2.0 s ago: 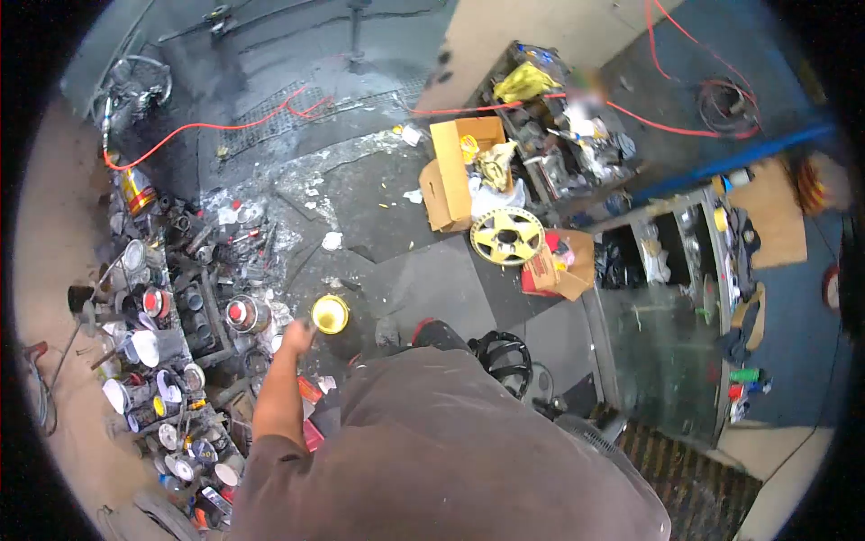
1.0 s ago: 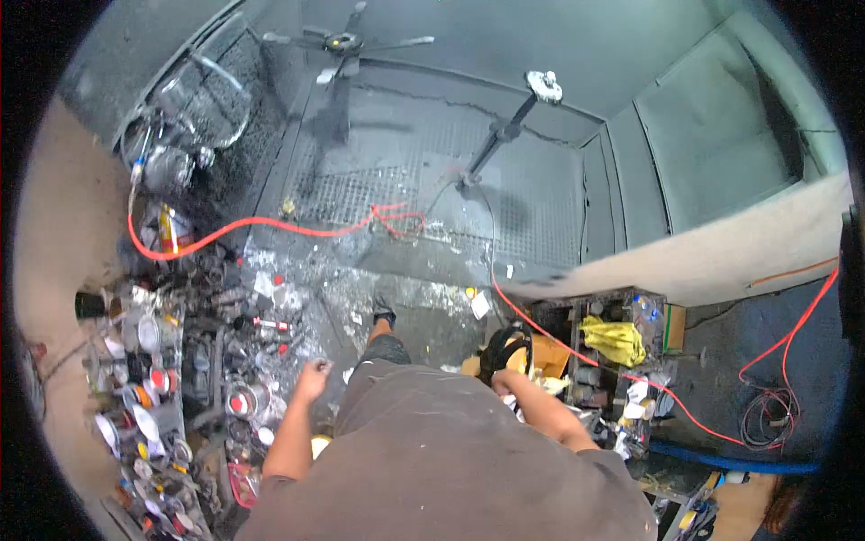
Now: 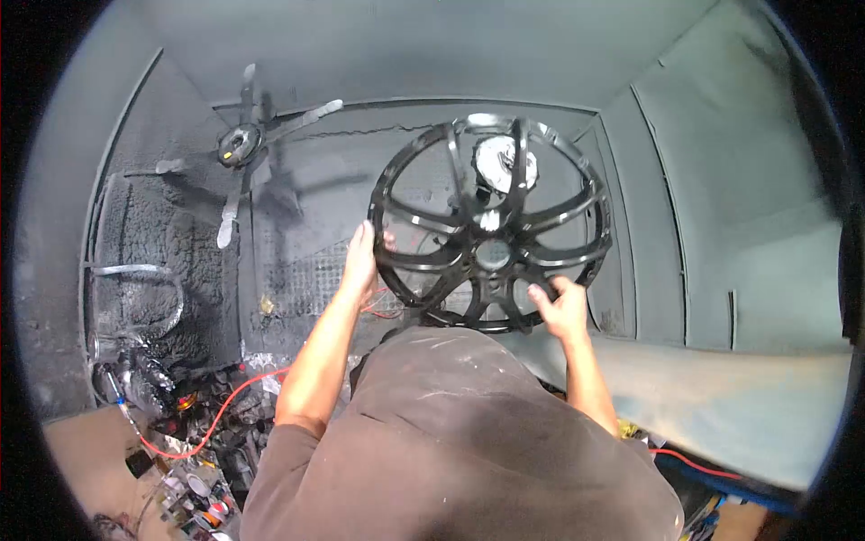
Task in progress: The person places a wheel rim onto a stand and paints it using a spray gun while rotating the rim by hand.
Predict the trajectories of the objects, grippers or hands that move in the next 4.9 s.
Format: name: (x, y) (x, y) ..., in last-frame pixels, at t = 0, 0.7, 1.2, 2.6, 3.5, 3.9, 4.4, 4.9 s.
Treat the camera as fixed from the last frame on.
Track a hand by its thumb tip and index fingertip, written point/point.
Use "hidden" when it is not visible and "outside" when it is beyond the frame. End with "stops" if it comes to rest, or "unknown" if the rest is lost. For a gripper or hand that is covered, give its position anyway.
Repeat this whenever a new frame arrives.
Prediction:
black spoked wheel rim: (491, 237) (505, 167) (499, 176) (510, 177) stops
spray gun with lidded silver cup: (108, 360) hidden hidden (139, 342) (582, 378) (589, 372) (546, 284) (581, 174)
red air hose: (236, 392) (236, 392) (236, 392) (252, 403) (416, 406) (471, 417) (483, 349) (512, 294)
left hand: (365, 223)/(383, 228) (406, 135)/(414, 151) (360, 220)/(362, 231) (154, 409)/(153, 415) (482, 447)/(485, 426) (443, 460)/(444, 449) (486, 255)/(499, 212) (500, 159)/(501, 124)
right hand: (530, 290)/(547, 291) (550, 178)/(560, 201) (556, 189)/(564, 189) (342, 399)/(342, 383) (550, 395)/(586, 373) (563, 400)/(593, 368) (529, 319)/(536, 271) (561, 196)/(571, 164)

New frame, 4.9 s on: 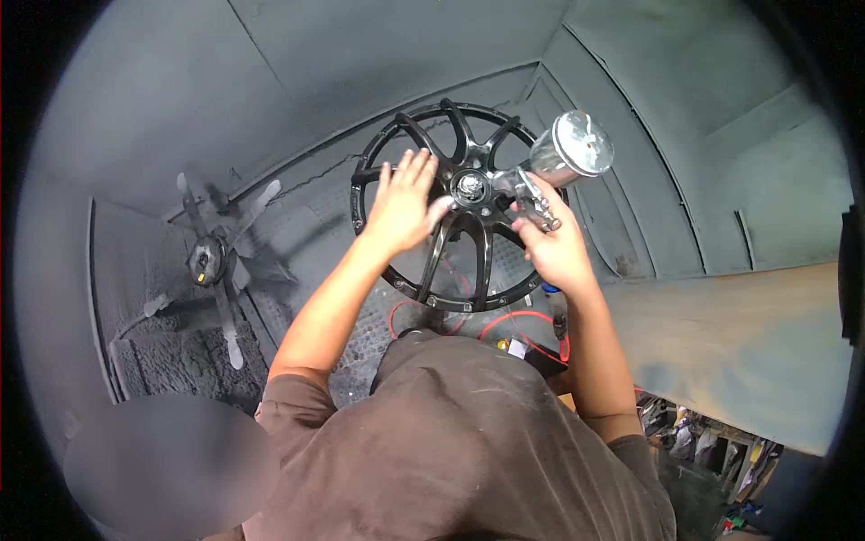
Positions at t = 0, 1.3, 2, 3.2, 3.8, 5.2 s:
black spoked wheel rim: (462, 197) (500, 212) (507, 215) (486, 271) stops
spray gun with lidded silver cup: (541, 189) (606, 326) (626, 372) (549, 445) (592, 462) (678, 347)
red air hose: (514, 315) (717, 448) (698, 472) outside outside (602, 427)
left hand: (446, 201)/(431, 159) (531, 294)/(554, 253) (526, 302)/(548, 261) (465, 495)/(466, 489) (505, 488)/(501, 488) (535, 449)/(523, 442)
right hand: (526, 227)/(525, 183) (609, 375)/(609, 342) (615, 416)/(622, 393) (523, 474)/(562, 452) (573, 475)/(603, 468) (678, 353)/(678, 350)

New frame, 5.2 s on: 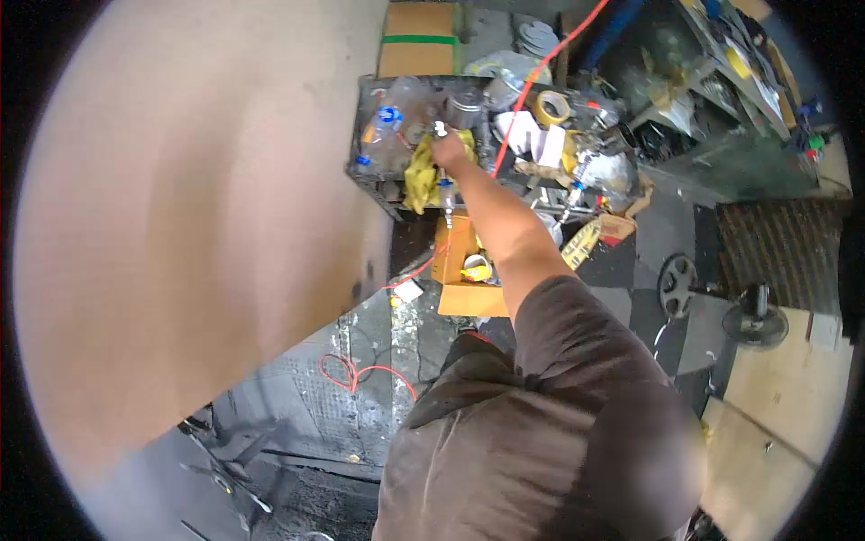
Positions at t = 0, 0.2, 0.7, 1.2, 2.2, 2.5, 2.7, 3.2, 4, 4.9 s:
spray gun with open black cup: (595, 146) (595, 146) (599, 141) (583, 144) outside outside (262, 539) (209, 462) (167, 462) (182, 467)
red air hose: (378, 369) (382, 369) (394, 367) (388, 380) outside outside outside (312, 514) (206, 493) (220, 496)
left hand: (392, 419)/(385, 418) (392, 412)/(383, 409) (397, 409)/(386, 405) (402, 426)/(390, 420) outside/(346, 537) outside outside/(371, 537) (348, 517)/(342, 494) (207, 459)/(207, 448) (256, 475)/(268, 471)
right hand: (434, 144)/(439, 136) (439, 153)/(448, 140) (580, 153)/(578, 158) (575, 169)/(582, 150) outside outside outside/(271, 536) (235, 475)/(219, 463) (183, 476)/(171, 453) (195, 482)/(183, 453)

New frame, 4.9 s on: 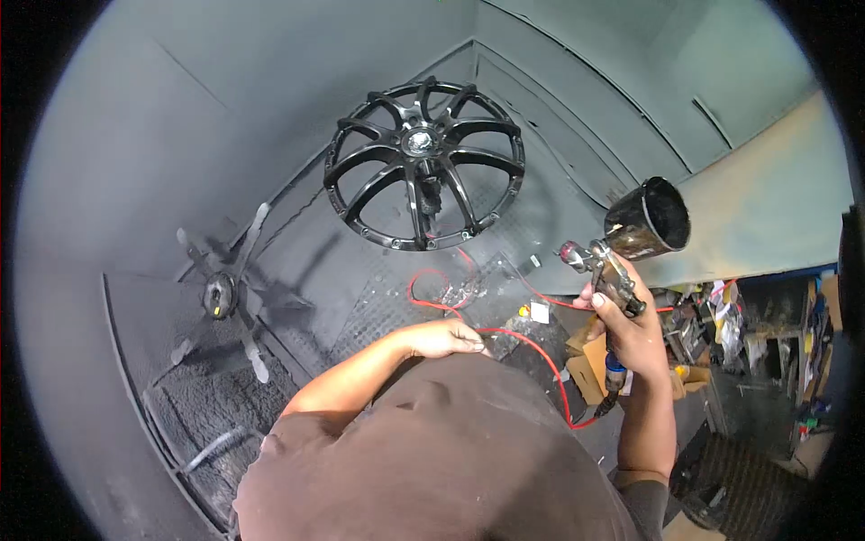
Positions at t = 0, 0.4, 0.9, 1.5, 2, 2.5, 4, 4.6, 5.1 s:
black spoked wheel rim: (423, 157) (423, 157) (414, 152) (402, 147) (399, 149) (395, 149) (406, 152) (403, 151) (399, 147)
spray gun with open black cup: (611, 264) (609, 211) (439, 80) (386, 85) (391, 91) (397, 96) (406, 71) (419, 70) (422, 85)
red air hose: (530, 342) (536, 339) (421, 220) (396, 200) (403, 206) (415, 213) (426, 211) (430, 221) (435, 220)
left hand: (480, 350)/(490, 356) (378, 263)/(402, 269) (310, 184)/(333, 187) (357, 235)/(360, 231) (323, 216)/(330, 201) (358, 259)/(369, 243) (333, 222)/(338, 207) (365, 271)/(379, 252) (344, 236)/(350, 218)
right hand: (597, 296)/(601, 253) (601, 259)/(592, 201) (430, 112)/(436, 96) (381, 111)/(384, 105) (387, 118)/(387, 110) (394, 124)/(392, 113) (400, 99)/(402, 89) (415, 99)/(415, 84) (419, 113)/(418, 100)

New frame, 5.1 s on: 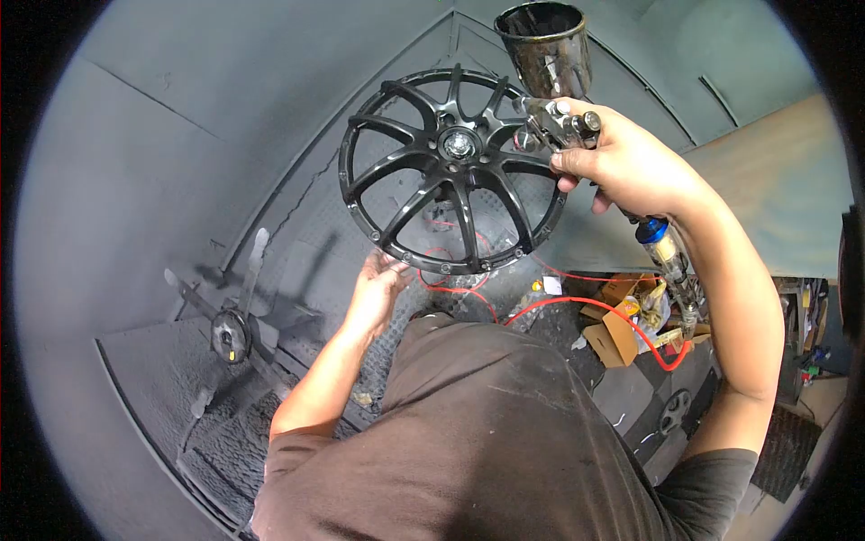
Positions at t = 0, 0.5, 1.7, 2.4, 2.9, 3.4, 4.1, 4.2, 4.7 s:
spray gun with open black cup: (553, 115) (536, 129) (540, 119) (557, 125) (589, 110) (636, 151) (719, 249) stops
red air hose: (592, 302) (592, 301) (606, 302) (580, 300) (576, 294) (586, 311) (654, 347) stops
left hand: (401, 274)/(398, 247) (450, 320)/(453, 281) (411, 277)/(402, 249) (413, 283)/(412, 266) (443, 289)/(448, 275) (481, 293)/(488, 280) (494, 292)/(496, 276) (491, 293)/(493, 274) (485, 296)/(487, 273)
right hand: (560, 159)/(539, 131) (548, 172)/(524, 140) (550, 165)/(529, 143) (566, 171)/(537, 129) (582, 156)/(567, 104) (624, 206)/(616, 142) (702, 283)/(706, 239) (705, 279)/(710, 238) (711, 282)/(716, 239)

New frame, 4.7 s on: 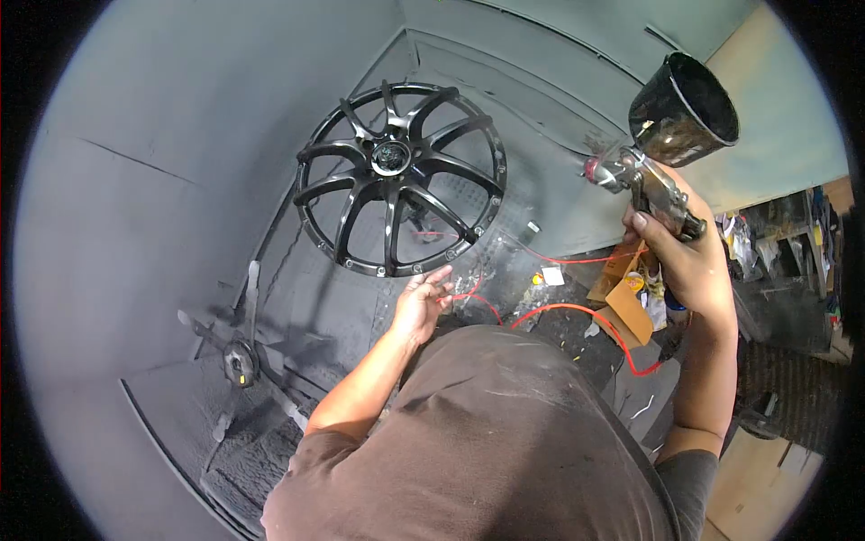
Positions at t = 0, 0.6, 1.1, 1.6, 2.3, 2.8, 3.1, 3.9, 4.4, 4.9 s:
black spoked wheel rim: (397, 170) (409, 172) (413, 176) (419, 180) (416, 179) (412, 175) (411, 175) (410, 174) (413, 170) (415, 168)
spray gun with open black cup: (646, 176) (656, 179) (672, 248) (678, 234) (665, 251) (660, 253) (665, 257) (657, 282) (656, 260) (660, 253)
red air hose: (584, 308) (600, 304) (613, 334) (612, 336) (605, 339) (603, 332) (605, 337) (602, 335) (608, 317) (611, 316)
left hand: (438, 289)/(438, 267) (411, 289)/(412, 276) (391, 290)/(385, 280) (429, 306)/(432, 285) (435, 308)/(435, 279) (390, 290)/(382, 277) (383, 282)/(375, 275) (375, 281)/(362, 270) (435, 292)/(428, 275) (388, 275)/(384, 273)
right hand: (637, 216)/(634, 165) (647, 220)/(643, 172) (660, 291)/(659, 234) (659, 265)/(665, 222) (646, 285)/(655, 245) (643, 292)/(651, 246) (651, 293)/(660, 252) (641, 319)/(639, 272) (638, 295)/(641, 259) (645, 284)/(651, 249)

